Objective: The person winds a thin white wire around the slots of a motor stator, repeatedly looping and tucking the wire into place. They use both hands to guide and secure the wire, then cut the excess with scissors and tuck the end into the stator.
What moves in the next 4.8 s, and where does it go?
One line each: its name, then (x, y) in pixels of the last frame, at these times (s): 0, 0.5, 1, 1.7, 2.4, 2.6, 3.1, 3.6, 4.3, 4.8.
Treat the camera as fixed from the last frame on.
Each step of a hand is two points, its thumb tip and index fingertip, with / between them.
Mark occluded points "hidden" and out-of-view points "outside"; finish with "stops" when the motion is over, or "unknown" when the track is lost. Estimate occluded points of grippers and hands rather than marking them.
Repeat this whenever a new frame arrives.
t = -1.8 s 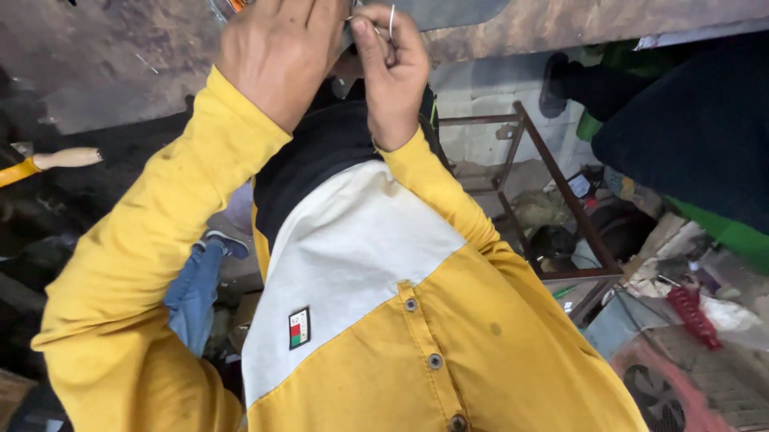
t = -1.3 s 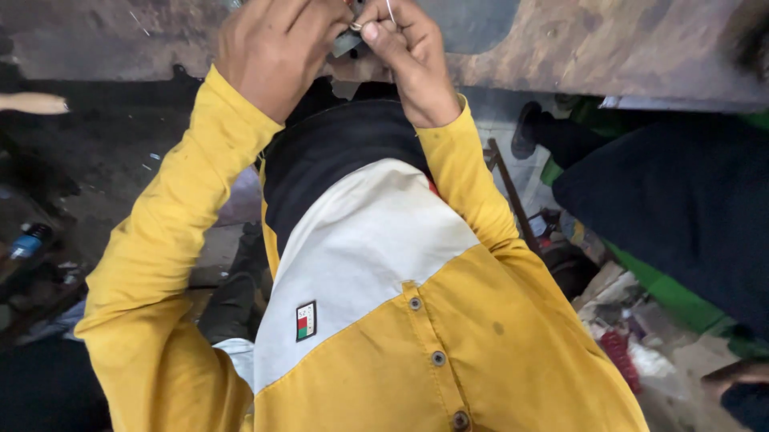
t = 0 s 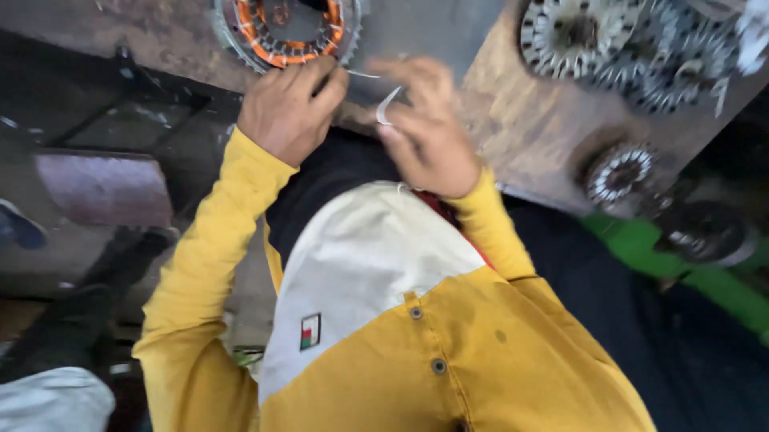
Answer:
brass-handled scissors: hidden hidden outside (447, 58) outside outside outside outside hidden hidden
thin white binding wire: (382, 98) (305, 75) (316, 77) (320, 78) (340, 151) (424, 133) (334, 206) (362, 114) (524, 130) (477, 136)
left hand: (331, 100)/(341, 76) (312, 94)/(292, 72) (320, 93)/(308, 86) (332, 95)/(312, 88) (365, 183)/(358, 153) (371, 179)/(402, 167) unknown

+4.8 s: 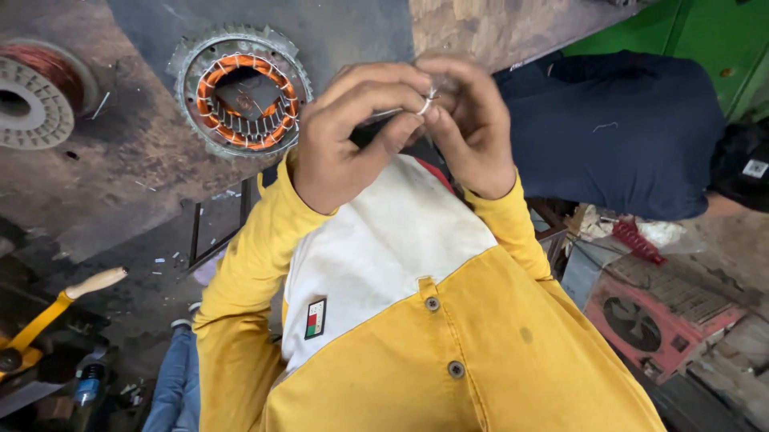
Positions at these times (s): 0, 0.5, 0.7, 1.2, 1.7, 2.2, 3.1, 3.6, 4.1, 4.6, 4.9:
thin white binding wire: (424, 106) (425, 105) (420, 99) (459, 83) (453, 101) (409, 160) (408, 175) (408, 173) (409, 132) (448, 73) (436, 80)
bent copper wire needle: hidden hidden hidden hidden hidden hidden hidden hidden hidden (381, 38) (365, 69)
left hand: (412, 119)/(412, 101) (422, 106)/(417, 93) (431, 99)/(425, 91) (441, 90)/(433, 80) (432, 122)/(435, 109) (387, 178)/(390, 168) (377, 197)/(388, 182) (375, 187)/(393, 169) (368, 171)/(382, 137) (433, 127)/(408, 59) (413, 114)/(420, 89)
right hand: (430, 108)/(435, 71) (440, 119)/(452, 94) (446, 103)/(455, 90) (480, 91)/(486, 64) (459, 107)/(465, 94) (428, 153)/(425, 147) (418, 168)/(418, 164) (422, 159)/(421, 157) (434, 123)/(438, 118) (454, 97)/(465, 89) (448, 101)/(452, 90)

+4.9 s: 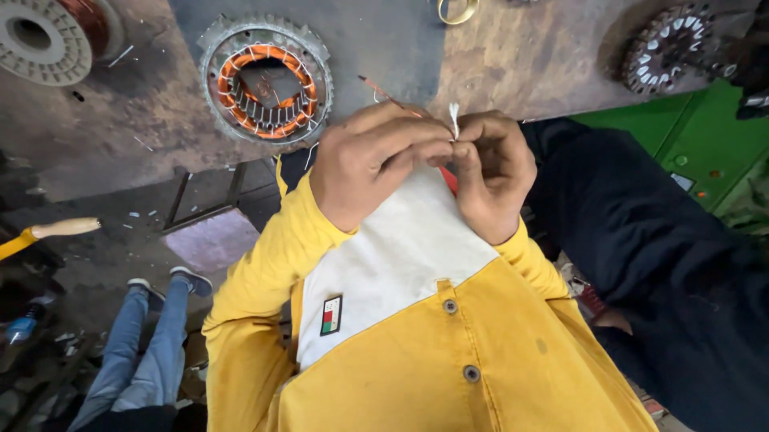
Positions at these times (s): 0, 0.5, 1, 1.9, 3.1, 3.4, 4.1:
brass-handled scissors: (455, 7) (455, 7) (455, 7) hidden (424, 96) (434, 100) (431, 99)
thin white binding wire: (454, 125) (435, 123) (385, 90) (355, 109) (404, 66) (404, 92) hidden
bent copper wire needle: (390, 98) (392, 92) (394, 85) (384, 108) (428, 59) (420, 62) (405, 86)
left hand: (426, 151)/(437, 131) (410, 126)/(416, 100) (389, 99)/(384, 85) (367, 107)/(362, 93) (414, 69)/(413, 45) (412, 95)/(415, 65) (386, 120)/(401, 94)
right hand: (460, 146)/(467, 136) (454, 134)/(447, 133) (445, 132)/(447, 97) unknown

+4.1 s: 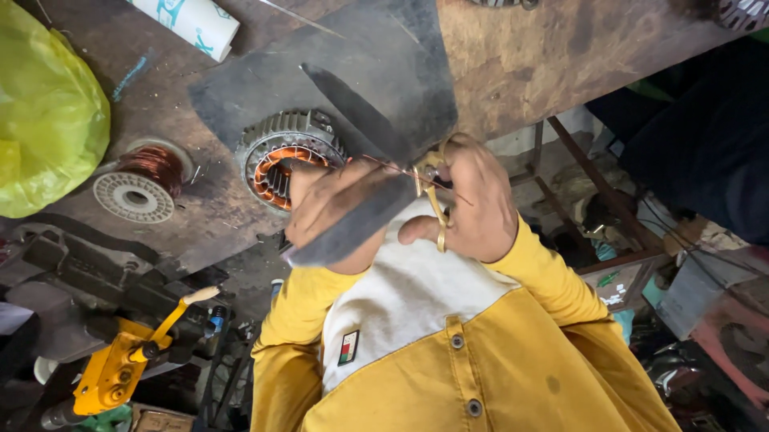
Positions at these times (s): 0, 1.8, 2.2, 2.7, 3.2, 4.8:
motor stator with orange windings: (292, 166) hidden (287, 161) (289, 137) (311, 127) (288, 178)
brass-handled scissors: (416, 176) (394, 77) (394, 77) (394, 77) (399, 74) (409, 24)
left hand: (384, 199)/(386, 182) (315, 269)/(297, 260) (319, 233)/(284, 215) (355, 176)/(281, 133) (344, 158)/(338, 143) (274, 152)/(226, 120)

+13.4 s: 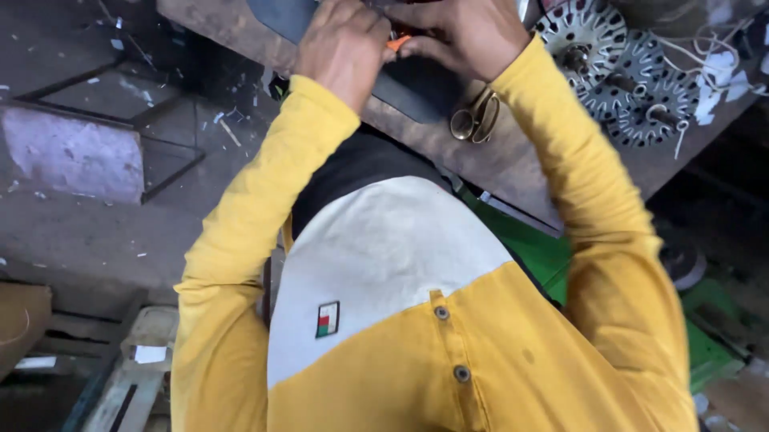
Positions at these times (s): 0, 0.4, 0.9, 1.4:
motor stator with orange windings: (396, 18) outside (380, 5) (375, 9)
left hand: (395, 46)/(386, 29) (386, 52)/(377, 29) (391, 53)/(386, 24) (389, 61)/(391, 23)

